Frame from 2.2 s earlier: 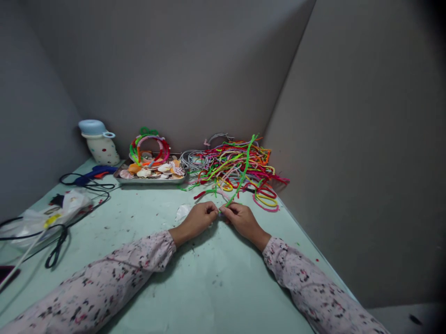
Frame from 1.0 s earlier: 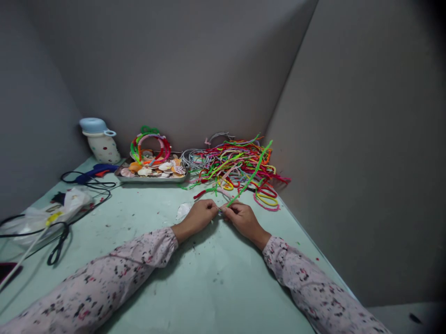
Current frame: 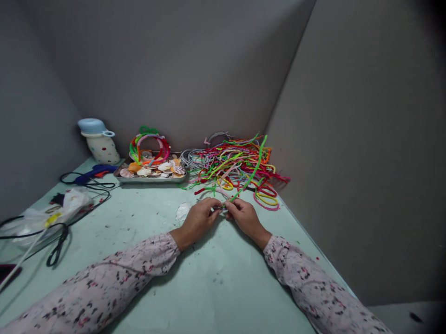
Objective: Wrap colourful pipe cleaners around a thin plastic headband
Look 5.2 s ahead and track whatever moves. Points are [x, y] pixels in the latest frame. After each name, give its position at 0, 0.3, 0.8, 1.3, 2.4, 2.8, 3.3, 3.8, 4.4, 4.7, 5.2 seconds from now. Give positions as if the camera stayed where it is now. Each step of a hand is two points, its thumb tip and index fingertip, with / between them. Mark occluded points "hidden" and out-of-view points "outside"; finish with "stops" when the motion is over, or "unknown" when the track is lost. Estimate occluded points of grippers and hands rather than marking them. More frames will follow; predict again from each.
green pipe cleaner: [256, 169] [255, 172] [254, 171] [253, 171] [242, 159] [200, 164] [168, 229] [195, 270] [168, 266] [160, 263] [154, 262]
right hand: [227, 202]/[228, 212] [226, 203]/[227, 212] [226, 204]/[227, 214] [226, 204]/[227, 211] [226, 207]/[224, 209] [226, 207]/[222, 208] [224, 210]/[219, 208] [225, 211]/[219, 207] stops

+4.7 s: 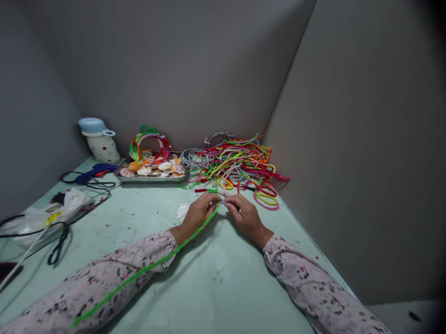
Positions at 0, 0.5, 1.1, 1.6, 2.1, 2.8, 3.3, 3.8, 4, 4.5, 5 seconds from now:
green pipe cleaner: [160, 262] [154, 260] [165, 263] [176, 261] [150, 239] [219, 269] [200, 255] [248, 256] [246, 259] [232, 260] [218, 258]
left hand: [217, 204]/[222, 201] [216, 203]/[222, 202] [216, 203]/[222, 202] [215, 202]/[218, 193] [223, 204]/[219, 202] [220, 202]/[215, 199] [217, 200]/[217, 199] [215, 204]/[218, 198] [214, 204]/[217, 200] [215, 204]/[218, 202] [216, 206]/[218, 204]
right hand: [228, 204]/[223, 202] [226, 206]/[221, 204] [226, 207]/[220, 205] [227, 205]/[223, 204] [225, 205]/[222, 204] [223, 208]/[219, 202] [233, 201]/[234, 193] [229, 202]/[227, 200] [228, 204]/[226, 202] stops

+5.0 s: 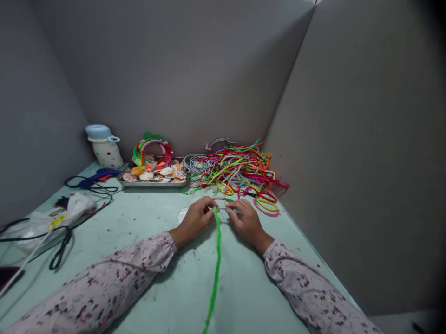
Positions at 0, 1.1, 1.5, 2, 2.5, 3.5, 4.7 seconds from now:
green pipe cleaner: [218, 264] [239, 231] [250, 168] [259, 188] [240, 160] [250, 171] [241, 173]

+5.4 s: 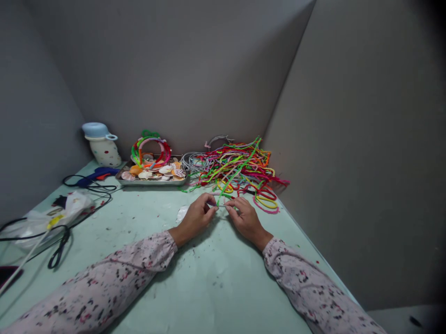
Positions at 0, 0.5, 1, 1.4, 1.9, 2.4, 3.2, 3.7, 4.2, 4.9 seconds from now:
green pipe cleaner: [241, 169] [238, 175] [237, 175] [237, 174] [237, 174] [228, 174] [224, 170] [224, 171] stops
right hand: [227, 207]/[225, 208] [228, 207]/[224, 208] [228, 207]/[224, 208] [228, 207]/[224, 208] [228, 207]/[224, 208] [230, 204]/[233, 194] [237, 200]/[238, 187] [235, 201]/[234, 197] [231, 205]/[231, 203] [232, 205]/[231, 202]

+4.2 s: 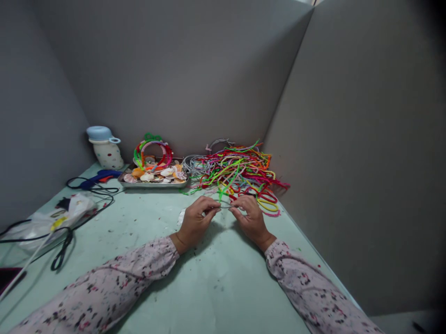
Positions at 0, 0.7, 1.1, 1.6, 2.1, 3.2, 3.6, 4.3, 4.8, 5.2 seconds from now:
green pipe cleaner: [224, 174] [224, 177] [223, 178] [227, 177] [227, 178] [235, 181] [237, 188] [233, 180] [246, 179] [244, 186]
thin partly wrapped headband: [224, 205] [225, 206] [225, 207] [225, 205] [225, 206] [224, 204] [225, 201] [224, 201] [220, 197] [219, 198]
left hand: [218, 210]/[221, 206] [218, 211]/[221, 208] [218, 210]/[221, 208] [218, 210]/[219, 207] [218, 210]/[220, 208] [217, 208]/[219, 207] [214, 204]/[215, 203] [215, 205]/[216, 205] [212, 202]/[212, 201] [211, 201]/[211, 200]
right hand: [232, 208]/[232, 207] [232, 209]/[232, 206] [233, 208]/[232, 205] [233, 208]/[232, 205] [232, 208]/[231, 205] [232, 208]/[233, 201] [242, 201]/[244, 197] [227, 217]/[223, 207] [228, 214]/[223, 203] [226, 220]/[222, 216]

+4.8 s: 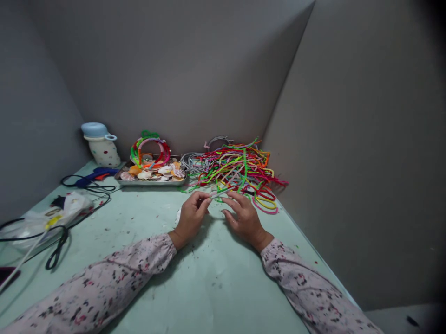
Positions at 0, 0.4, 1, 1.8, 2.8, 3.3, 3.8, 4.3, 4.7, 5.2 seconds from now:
green pipe cleaner: [244, 176] [242, 184] [252, 197] [250, 225] [264, 238] stops
thin partly wrapped headband: [218, 195] [217, 196] [218, 202] [221, 201] [223, 203] stops
left hand: [211, 199]/[210, 199] [210, 198]/[209, 197] [212, 198]/[211, 198] [216, 205]/[218, 205] [219, 213]/[221, 215] [219, 214]/[221, 216] [219, 212]/[223, 215] [220, 214]/[221, 219] stops
right hand: [226, 211]/[221, 200] [224, 217]/[220, 213] [226, 210]/[225, 199] [228, 206]/[225, 205] [228, 204]/[228, 212] stops

